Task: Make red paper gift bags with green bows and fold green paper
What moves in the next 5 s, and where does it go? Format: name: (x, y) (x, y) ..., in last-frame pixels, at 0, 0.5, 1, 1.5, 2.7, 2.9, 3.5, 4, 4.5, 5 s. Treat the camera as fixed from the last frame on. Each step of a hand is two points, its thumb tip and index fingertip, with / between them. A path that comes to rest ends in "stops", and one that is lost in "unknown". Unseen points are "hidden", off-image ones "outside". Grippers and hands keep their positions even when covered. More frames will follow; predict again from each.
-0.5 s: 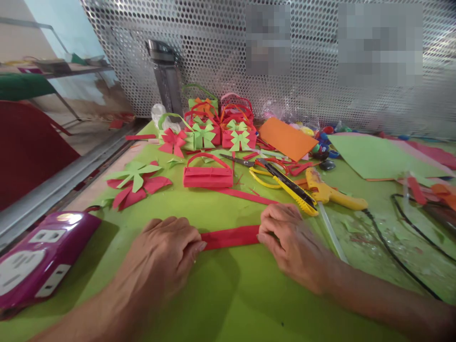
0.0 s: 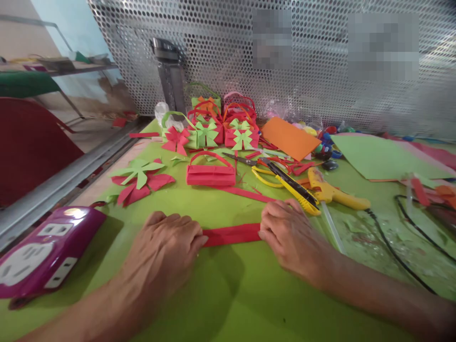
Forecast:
wide red paper strip: (217, 237) (217, 236) (218, 235) (218, 235) (222, 235) (224, 235) (224, 237) (226, 238) (230, 237) (234, 241)
left hand: (200, 235)/(192, 251) (199, 234)/(193, 248) (198, 232)/(192, 247) (196, 231)/(195, 241) (196, 240)/(215, 241) (198, 240)/(215, 240) (222, 246)/(226, 247) (221, 244)/(226, 249) (217, 241)/(228, 246) (221, 242)/(233, 243)
right hand: (264, 229)/(267, 241) (263, 225)/(267, 239) (264, 226)/(267, 239) (264, 229)/(260, 233) (280, 242)/(255, 235) (297, 237)/(272, 232) (244, 244)/(258, 249) (255, 243)/(272, 243) (295, 234)/(312, 243) (248, 245)/(248, 245)

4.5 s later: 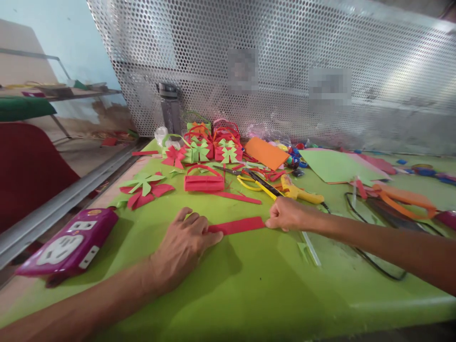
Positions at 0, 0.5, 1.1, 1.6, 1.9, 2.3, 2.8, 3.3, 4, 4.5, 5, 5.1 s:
wide red paper strip: (221, 229) (224, 230) (204, 234) (202, 234) (202, 234) (202, 234) (210, 233) (207, 231) (203, 234) (223, 228) stops
left hand: (211, 230)/(220, 236) (214, 231)/(223, 233) (182, 237)/(179, 246) (180, 234)/(170, 246) (179, 233)/(172, 245) (177, 234)/(169, 246) (164, 243)/(205, 221) (181, 239)/(222, 234) (116, 265)/(175, 240) (218, 232)/(213, 240) (230, 238)/(213, 235) (230, 238)/(213, 235)
right hand: (271, 224)/(282, 228) (235, 233)/(235, 233) (234, 235)/(236, 235) (236, 235)/(237, 236) (235, 234)/(237, 235) (236, 234)/(237, 236) (234, 235)/(236, 235) (235, 234)/(236, 234) (235, 234)/(236, 235) (231, 232)/(231, 233) (235, 232)/(236, 235) (235, 232)/(236, 235)

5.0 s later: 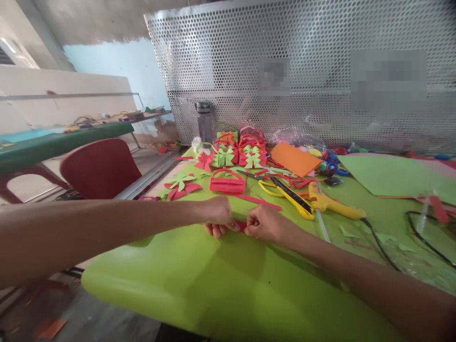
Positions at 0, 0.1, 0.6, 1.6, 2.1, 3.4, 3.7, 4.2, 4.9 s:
wide red paper strip: (242, 226) (242, 226) (241, 226) (226, 223) (223, 223) (238, 210) (234, 217) (233, 223) (231, 222)
right hand: (250, 232)/(251, 235) (250, 232)/(251, 235) (250, 232)/(252, 235) (251, 231)/(253, 235) (251, 231)/(252, 235) (262, 217)/(257, 219) (260, 221)/(254, 225) (260, 226)/(263, 231) (260, 223)/(260, 225)

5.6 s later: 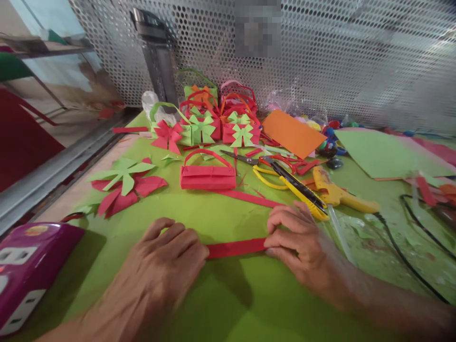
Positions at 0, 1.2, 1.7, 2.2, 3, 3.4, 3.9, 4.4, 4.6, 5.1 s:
wide red paper strip: (217, 251) (218, 248) (218, 247) (218, 247) (221, 245) (224, 244) (213, 243) (227, 243) (228, 241) (215, 246)
left hand: (202, 250)/(201, 264) (200, 241)/(192, 262) (199, 240)/(191, 260) (197, 239)/(195, 258) (193, 241)/(197, 251) (193, 244)/(220, 229) (213, 249)/(218, 250) (205, 244)/(214, 249) (203, 240)/(216, 245) (204, 242)/(207, 249)
right hand: (264, 241)/(267, 252) (273, 235)/(278, 250) (274, 235)/(280, 251) (273, 234)/(278, 249) (269, 234)/(270, 238) (270, 237)/(245, 233) (261, 245)/(220, 246) (295, 245)/(258, 242) (310, 245)/(277, 238) (223, 247)/(234, 257)

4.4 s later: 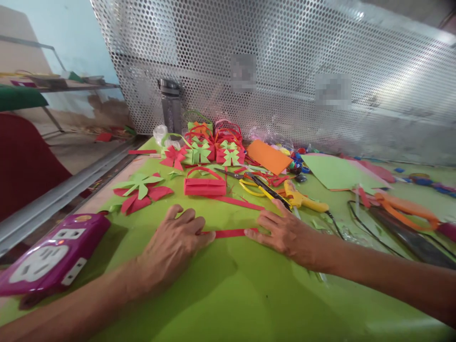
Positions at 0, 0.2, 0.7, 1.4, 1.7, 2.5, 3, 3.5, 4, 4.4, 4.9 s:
wide red paper strip: (219, 234) (220, 233) (211, 234) (214, 233) (215, 233) (212, 234) (210, 233) (213, 235) stops
left hand: (203, 234)/(209, 239) (202, 231)/(211, 237) (203, 230)/(204, 239) (200, 230)/(200, 240) (199, 229)/(200, 239) (202, 228)/(200, 239) (204, 236)/(198, 235) (206, 232)/(201, 242) stops
right hand: (269, 233)/(243, 232) (281, 235)/(258, 232) (217, 235)/(225, 239) (230, 236)/(244, 238) (252, 232)/(265, 236) (225, 233)/(227, 229) (231, 233)/(234, 233) (232, 239)/(232, 239) (231, 238)/(226, 233) (232, 237)/(229, 235) (230, 236)/(230, 239)

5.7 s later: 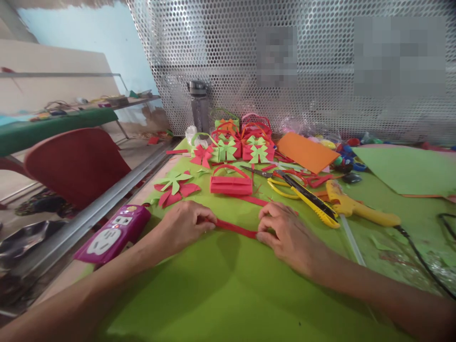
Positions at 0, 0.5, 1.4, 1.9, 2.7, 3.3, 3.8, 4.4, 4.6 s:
wide red paper strip: (232, 227) (233, 228) (232, 229) (231, 229) (232, 227) (231, 228) (231, 227) (256, 233) (242, 228)
left hand: (213, 223)/(216, 227) (218, 222)/(214, 230) (214, 221)/(208, 230) (211, 221)/(207, 229) (209, 219)/(203, 230) (209, 221)/(206, 228) (211, 217)/(204, 229) (209, 223)/(253, 225) (215, 221)/(258, 230)
right hand: (259, 234)/(263, 242) (262, 233)/(266, 241) (263, 230)/(267, 241) (262, 230)/(268, 241) (263, 229)/(267, 241) (264, 230)/(269, 238) (264, 230)/(269, 239) (273, 230)/(274, 222) (273, 232)/(274, 224)

